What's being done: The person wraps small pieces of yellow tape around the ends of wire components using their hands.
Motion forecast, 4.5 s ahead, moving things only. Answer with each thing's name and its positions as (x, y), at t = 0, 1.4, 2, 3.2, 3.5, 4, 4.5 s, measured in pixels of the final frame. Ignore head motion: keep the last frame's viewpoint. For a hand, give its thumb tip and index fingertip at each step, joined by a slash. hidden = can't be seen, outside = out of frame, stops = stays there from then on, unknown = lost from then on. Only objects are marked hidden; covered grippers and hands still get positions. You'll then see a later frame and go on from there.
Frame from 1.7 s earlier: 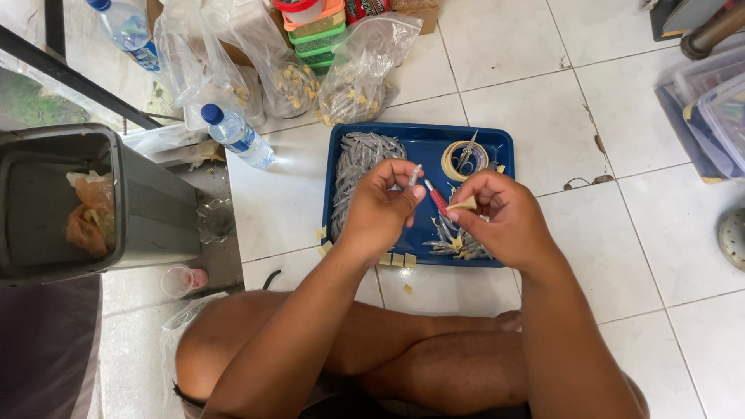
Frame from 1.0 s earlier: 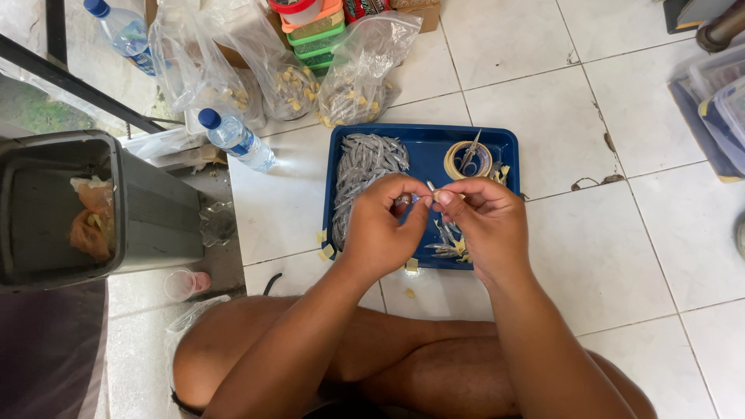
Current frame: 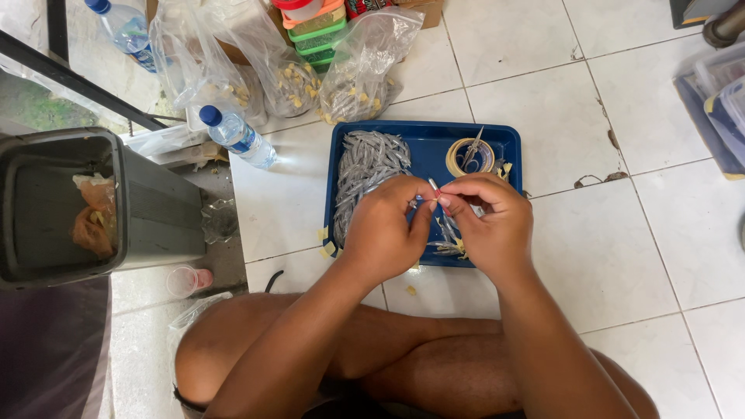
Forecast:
translucent gray plastic piece: hidden (437, 214) (434, 219) (437, 228) (427, 245) (435, 256) (436, 254)
left hand: (428, 200)/(433, 199) (435, 211)/(451, 208) (439, 212)/(454, 209) (439, 221)/(453, 222) (441, 227)/(455, 232) (456, 237)/(463, 238) (458, 239)/(452, 242)
right hand: (439, 196)/(443, 190) (468, 216)/(475, 210) (465, 215)/(472, 210) (458, 219)/(469, 212) (463, 219)/(460, 209) (472, 229)/(468, 226) (481, 232)/(468, 229)

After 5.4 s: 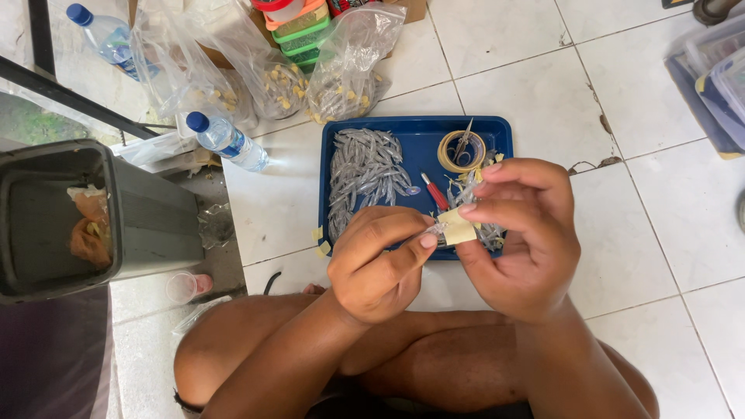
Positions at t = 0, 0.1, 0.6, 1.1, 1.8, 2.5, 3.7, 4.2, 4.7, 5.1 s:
translucent gray plastic piece: (433, 233) (438, 233) (441, 223) stops
small yellow tape piece: (456, 226) (460, 227) (456, 210) stops
left hand: (428, 239)/(433, 239) (430, 240)/(438, 243) (431, 230)/(435, 223) (437, 229)/(440, 229) (443, 234)/(443, 236) (435, 232)/(433, 229) (439, 233)/(441, 233) (433, 228)/(442, 231) (426, 225)/(440, 233) (420, 226)/(440, 236)
right hand: (458, 222)/(470, 212) (465, 215)/(467, 220) (471, 214)/(468, 222) (474, 212)/(471, 213) (466, 214)/(475, 215) (460, 219)/(466, 224) (471, 215)/(470, 216) (468, 211)/(467, 212) stops

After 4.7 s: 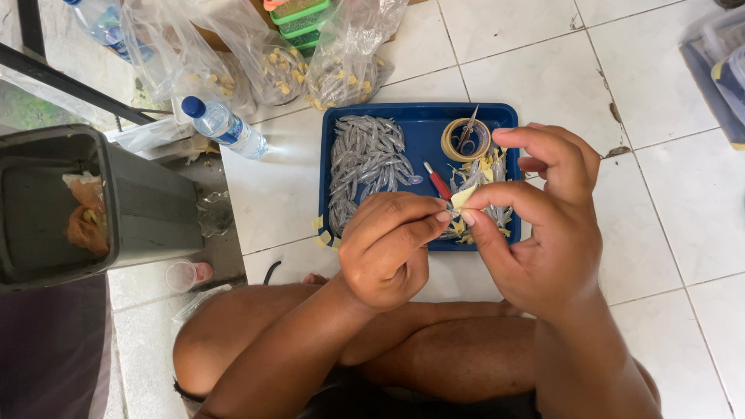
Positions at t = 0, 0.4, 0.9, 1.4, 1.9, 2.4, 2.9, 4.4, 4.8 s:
translucent gray plastic piece: (452, 212) (450, 213) (436, 198) (438, 201) (443, 205) (442, 208) (450, 212) (433, 225) (433, 222)
small yellow tape piece: (462, 198) (460, 198) (446, 178) (450, 183) (454, 187) (457, 207) (458, 219) (444, 230) (443, 229)
left hand: (430, 217)/(445, 225) (424, 217)/(444, 228) (427, 207)/(429, 209) (426, 210)/(428, 213) (429, 214)/(434, 214) (406, 200)/(438, 217) (419, 204)/(444, 224) (400, 202)/(430, 220) (387, 216)/(430, 218)
right hand: (475, 203)/(468, 209) (472, 199)/(468, 208) (450, 196)/(443, 191) (477, 192)/(458, 180) (463, 200)/(453, 201) (461, 204)/(457, 202) (465, 208)/(462, 212) (461, 223)/(450, 232) (462, 222)/(451, 233)

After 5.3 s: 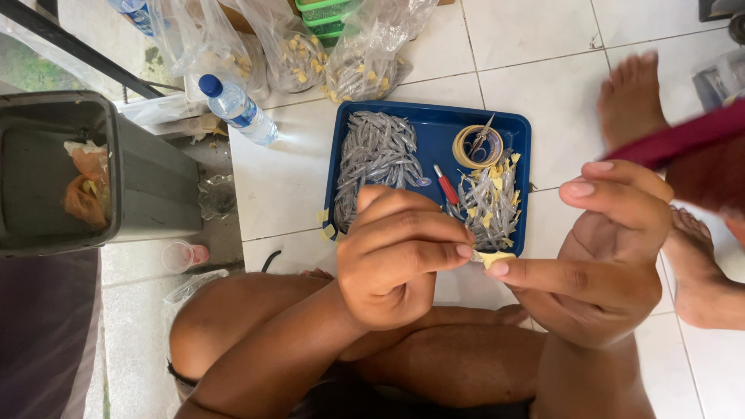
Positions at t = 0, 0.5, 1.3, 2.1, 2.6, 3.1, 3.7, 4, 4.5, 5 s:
translucent gray plastic piece: (475, 255) (471, 256) (471, 258) (475, 258) (453, 217) (452, 213) hidden hidden hidden hidden
small yellow tape piece: (494, 258) (494, 258) (493, 255) (498, 256) (480, 211) (488, 192) hidden hidden hidden hidden
left hand: (438, 235)/(464, 259) (448, 247)/(467, 264) (456, 257)/(461, 268) (459, 258)/(464, 270) (427, 215)/(443, 229) (466, 209)/(472, 205) (401, 154)/(407, 143) (363, 135)/(362, 124) (371, 177)/(368, 171) (380, 220)/(379, 220)
right hand: (505, 248)/(499, 265) (491, 259)/(481, 247) (480, 251)/(482, 248) (499, 273)/(492, 243) (498, 229)/(479, 179) (487, 201)/(493, 190) (509, 199)/(511, 199) (487, 208)/(499, 202) (422, 241)/(412, 238) (417, 243)/(412, 242)

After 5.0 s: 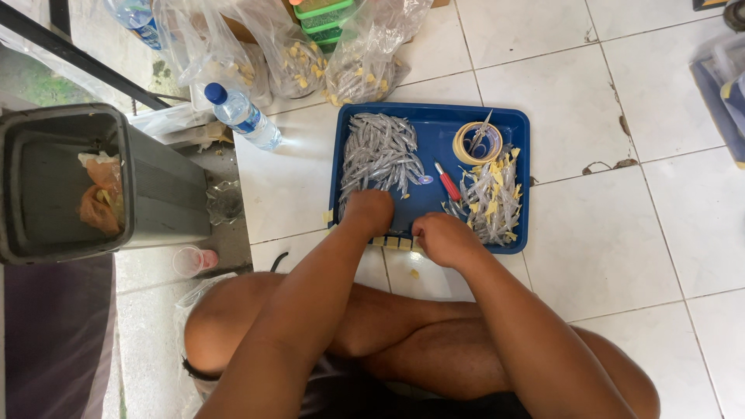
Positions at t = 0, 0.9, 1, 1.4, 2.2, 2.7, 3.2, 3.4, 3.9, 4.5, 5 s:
translucent gray plastic piece: hidden (425, 154) (434, 155) (479, 210) (488, 233) (484, 234) stops
small yellow tape piece: (417, 244) (451, 175) (476, 170) (551, 163) (514, 169) (500, 171) (500, 172) (506, 168) (507, 181) (497, 174) (494, 174)
left hand: (383, 218)/(382, 219) (428, 162)/(431, 144) (440, 157)/(442, 143) (480, 210)/(483, 198) (495, 229)/(489, 212) (493, 229)/(486, 215) stops
right hand: (420, 239)/(415, 238) (451, 188)/(454, 179) (478, 180)/(483, 170) (526, 192)/(543, 185) (514, 197)/(529, 192) (510, 197)/(526, 193) (508, 200)/(527, 194) (507, 202)/(525, 196) (531, 208)/(538, 204) (514, 203)/(531, 194) (513, 203)/(530, 195)

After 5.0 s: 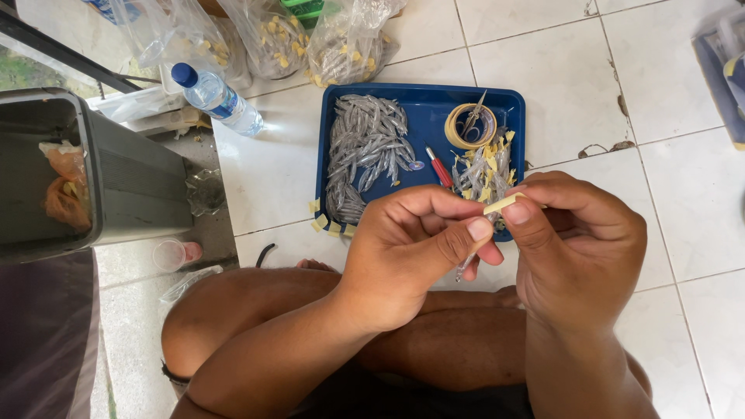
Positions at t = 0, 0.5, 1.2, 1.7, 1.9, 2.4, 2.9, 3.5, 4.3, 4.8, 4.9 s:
translucent gray plastic piece: (477, 242) (479, 242) (478, 244) (476, 255) (468, 249) (493, 251) (490, 248) (493, 240) (461, 251) (493, 238) (495, 239)
small yellow tape piece: (501, 204) (503, 202) (504, 201) (510, 208) (508, 202) (526, 251) (510, 236) (512, 240) (506, 238) (506, 220) (506, 219)
left hand: (485, 232)/(484, 221) (485, 234)/(487, 220) (487, 234)/(489, 222) (483, 241)/(482, 229) (475, 229)/(478, 221) (500, 268)/(492, 252) (484, 252)/(483, 249) (484, 248)/(485, 241) (483, 254)/(485, 249) (481, 245)/(484, 246) (482, 245)/(486, 250)
right hand: (511, 203)/(530, 193) (511, 203)/(530, 195) (510, 202)/(526, 203) (510, 210)/(513, 185) (558, 204)/(531, 177) (515, 260)/(510, 239) (521, 247)/(528, 251) (536, 236)/(515, 251) (518, 250)/(520, 253) (526, 235)/(523, 238) (522, 232)/(526, 235)

